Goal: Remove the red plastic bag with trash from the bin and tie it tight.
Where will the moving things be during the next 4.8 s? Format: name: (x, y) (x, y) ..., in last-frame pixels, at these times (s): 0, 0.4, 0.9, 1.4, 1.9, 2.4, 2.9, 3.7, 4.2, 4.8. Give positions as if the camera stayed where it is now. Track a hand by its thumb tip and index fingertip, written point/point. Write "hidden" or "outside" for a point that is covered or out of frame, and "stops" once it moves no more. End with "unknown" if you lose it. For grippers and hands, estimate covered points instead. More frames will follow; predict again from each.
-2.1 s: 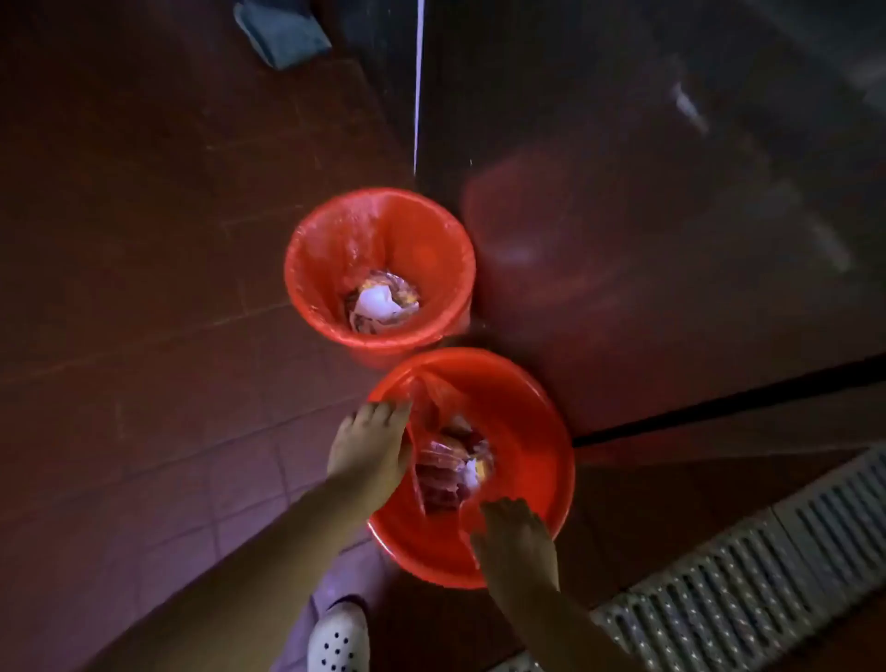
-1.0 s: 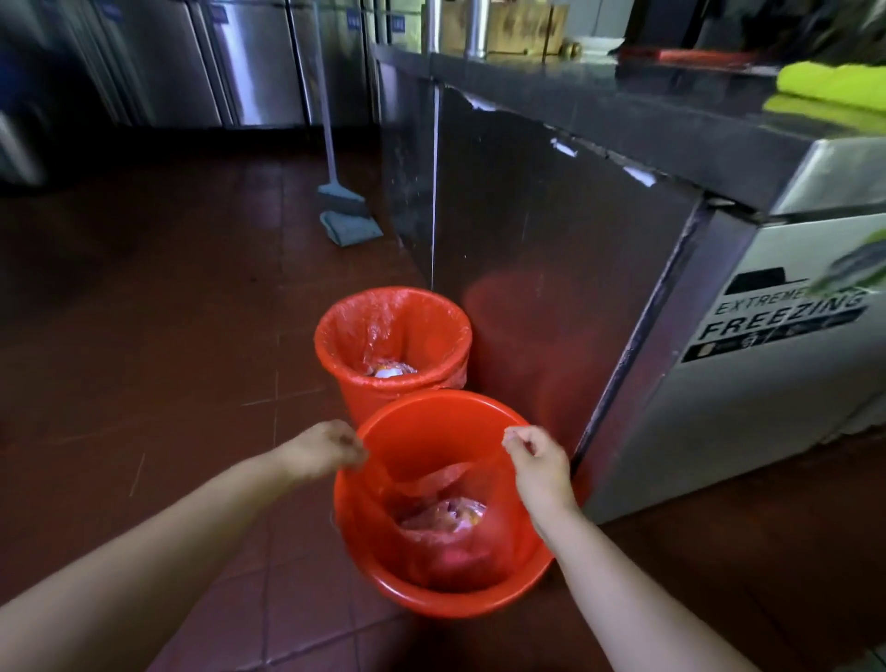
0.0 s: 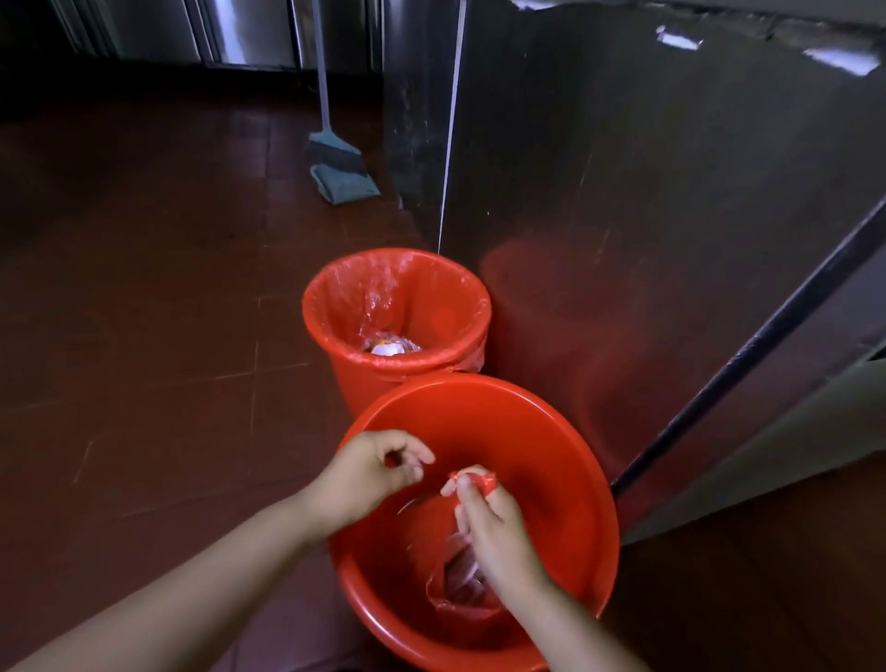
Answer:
red plastic trash bag: (461, 571) (460, 560) (454, 555) (457, 571) (452, 552) (426, 524) (425, 519) (433, 544) (418, 553) (419, 541)
left hand: (421, 472)/(434, 462) (449, 473)/(448, 475) (444, 478)/(452, 476) (469, 499)/(478, 504) (394, 461)/(383, 477) (419, 389)/(411, 411) (321, 398)/(310, 419) (448, 450)/(443, 462) unknown
right hand: (457, 475)/(442, 495) (462, 465)/(451, 481) (455, 504)/(471, 498) (472, 499)/(495, 512) (508, 510)/(527, 528) (538, 400)/(547, 443) (607, 420)/(630, 461) (528, 376)/(505, 417) (433, 483)/(428, 483) (441, 478)/(445, 484)

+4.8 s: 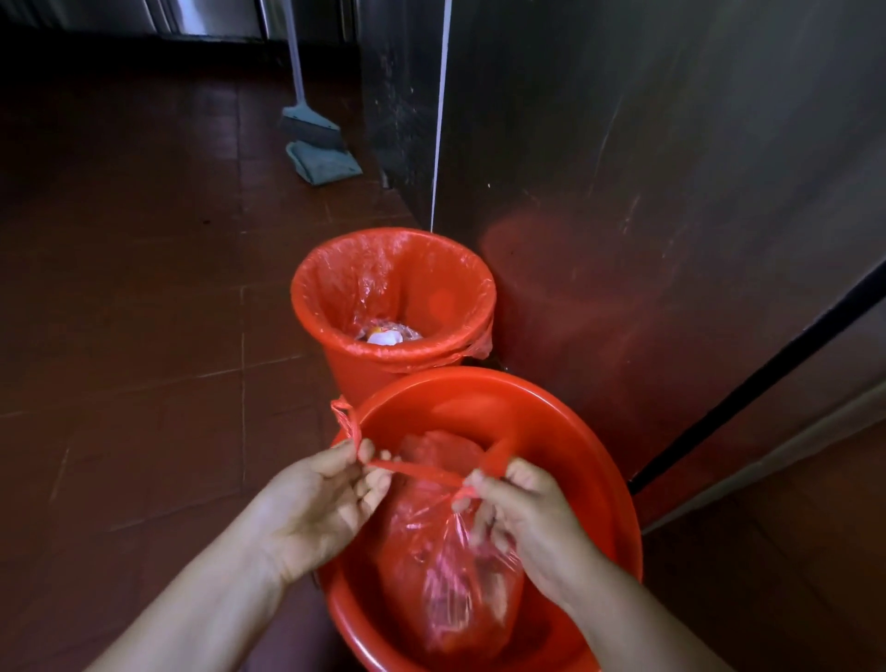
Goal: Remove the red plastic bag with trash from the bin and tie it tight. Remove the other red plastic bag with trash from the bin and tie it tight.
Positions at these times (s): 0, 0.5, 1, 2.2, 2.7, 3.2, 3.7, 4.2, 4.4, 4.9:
red plastic trash bag: (450, 554) (434, 551) (442, 603) (439, 584) (437, 577) (386, 600) hidden outside outside outside
red plastic trash bag: (392, 301) (392, 301) (392, 301) (392, 301) (392, 301) (392, 301) (392, 301) (392, 301) (380, 294) (284, 340)
red plastic bucket: (393, 305) (393, 305) (393, 305) (393, 305) (393, 305) (393, 305) (393, 305) (393, 305) (384, 310) (296, 355)
left hand: (369, 439)/(368, 451) (380, 472)/(381, 503) (465, 518)/(472, 512) (471, 503)/(482, 505) (414, 496)/(400, 501) (394, 497)/(396, 509) outside outside outside (78, 583)/(49, 559)
right hand: (467, 480)/(472, 487) (448, 523)/(468, 500) (458, 550)/(489, 547) (484, 504)/(487, 498) (484, 490)/(500, 512) (459, 469)/(472, 485) (266, 345)/(257, 354) (332, 360)/(328, 337) (338, 359)/(347, 340) (265, 430)/(244, 408)

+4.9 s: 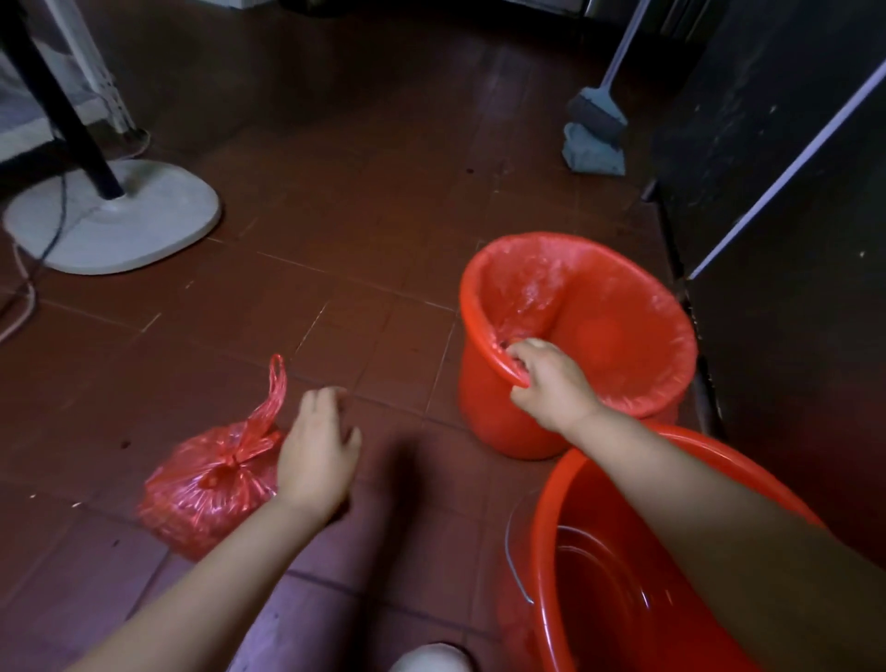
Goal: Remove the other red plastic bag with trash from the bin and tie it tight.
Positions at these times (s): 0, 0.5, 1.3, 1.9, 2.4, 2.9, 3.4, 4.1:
red plastic trash bag: (579, 326) (399, 378) (388, 391) (388, 395) (403, 384) (413, 398) (387, 429) (394, 416)
red plastic bucket: (574, 344) (401, 373) (396, 388) stops
left hand: (351, 434)/(341, 403) (394, 467)/(380, 455) (387, 462)/(369, 483) (259, 345)/(252, 342) (330, 369)/(317, 338) (343, 293)/(339, 309) (337, 222)/(338, 233) (363, 306)/(376, 287)
right hand: (518, 396)/(506, 366) (456, 479)/(407, 462) (393, 523)/(399, 515) (497, 397)/(547, 387) (530, 349)/(534, 365) (537, 349)/(543, 366) (545, 232)/(541, 245) (432, 322)/(407, 360)

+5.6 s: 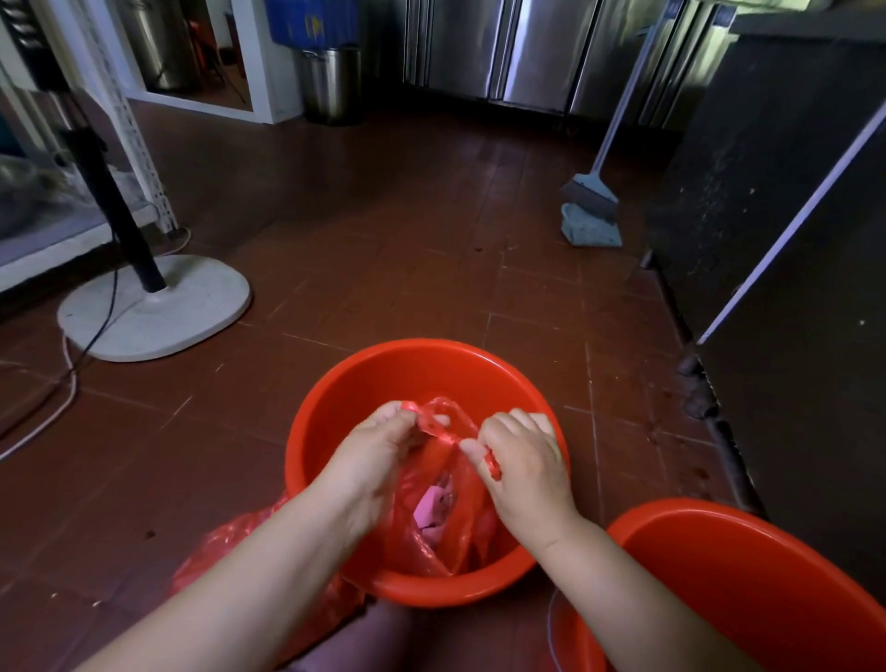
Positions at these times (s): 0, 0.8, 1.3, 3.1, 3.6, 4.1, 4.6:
red plastic trash bag: (436, 502) (424, 486) (415, 518) (398, 522) (412, 514) (416, 530) (419, 525)
left hand: (417, 410)/(425, 411) (278, 306)/(275, 317) (221, 431)/(217, 436) (313, 384)/(270, 384) (298, 405)/(305, 405) (419, 450)/(424, 449) (416, 485)/(407, 499)
right hand: (465, 434)/(488, 454) (555, 317)/(547, 356) (592, 404)/(586, 439) (370, 468)/(404, 477) (453, 439)/(438, 452) (444, 447)/(430, 457) (418, 488)/(442, 485)

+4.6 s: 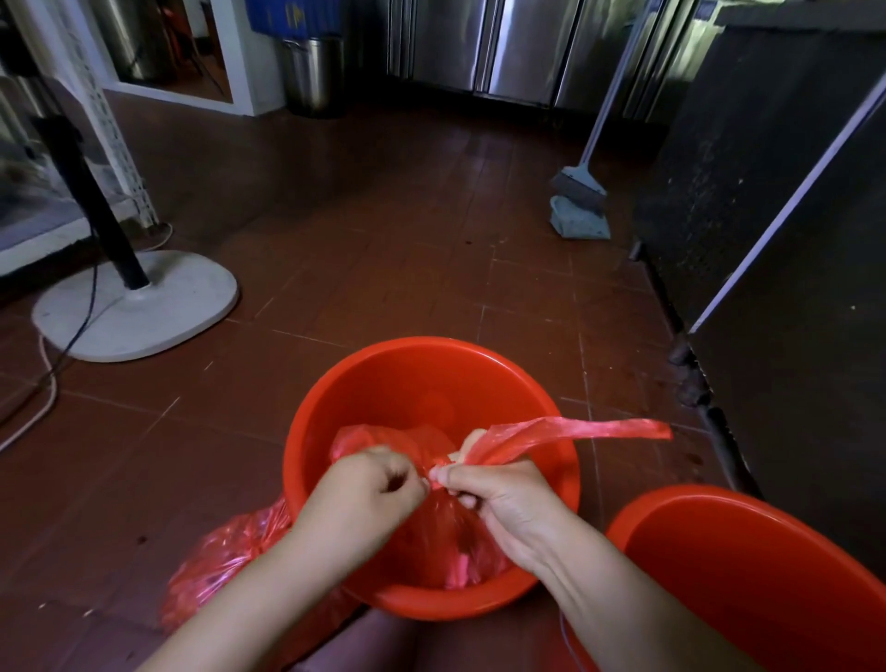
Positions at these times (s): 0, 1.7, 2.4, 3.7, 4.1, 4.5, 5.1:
red plastic trash bag: (235, 571) (235, 571) (235, 571) (235, 571) (235, 571) (235, 571) (260, 583)
red plastic trash bag: (432, 520) (457, 524) (442, 517) outside outside outside outside
left hand: (426, 479)/(419, 494) (454, 443)/(445, 448) (381, 443)/(385, 461) outside outside/(204, 666) (97, 652)/(114, 640) (245, 544)/(253, 512)
right hand: (429, 481)/(455, 478) (475, 429)/(459, 432) (490, 431)/(485, 434) outside outside (235, 652)/(251, 636) (265, 628)/(282, 619)

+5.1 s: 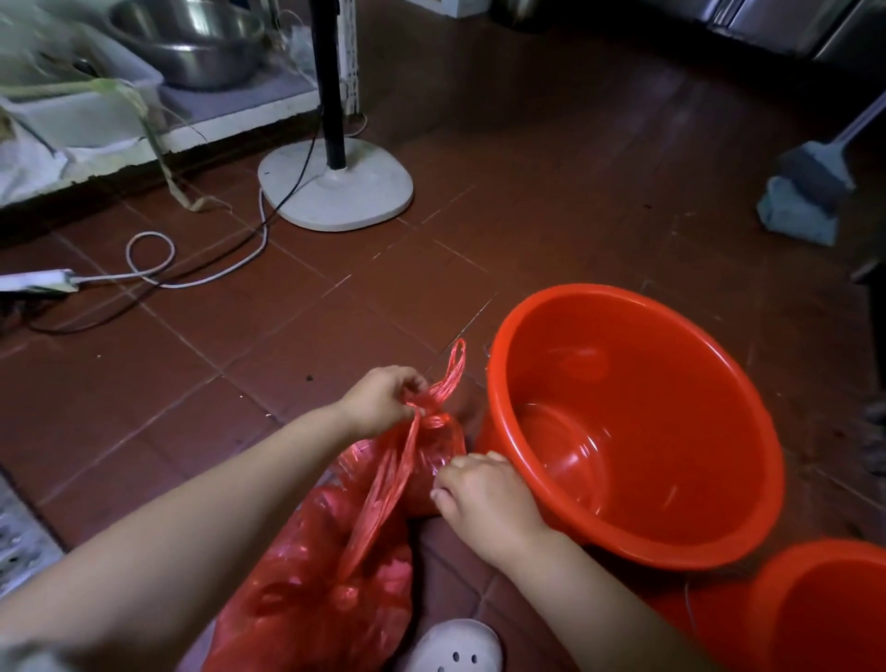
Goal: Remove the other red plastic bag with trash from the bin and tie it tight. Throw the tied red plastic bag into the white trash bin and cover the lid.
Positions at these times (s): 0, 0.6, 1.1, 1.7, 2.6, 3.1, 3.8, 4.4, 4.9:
red plastic trash bag: (422, 450) (433, 449) (463, 427) hidden hidden outside outside outside hidden
red plastic trash bag: (325, 582) (334, 586) (385, 596) hidden hidden outside outside outside outside
left hand: (414, 414)/(423, 392) (418, 399)/(414, 397) (398, 428)/(415, 436) unknown
right hand: (429, 486)/(436, 485) (423, 516)/(431, 523) (479, 538)/(495, 539) unknown

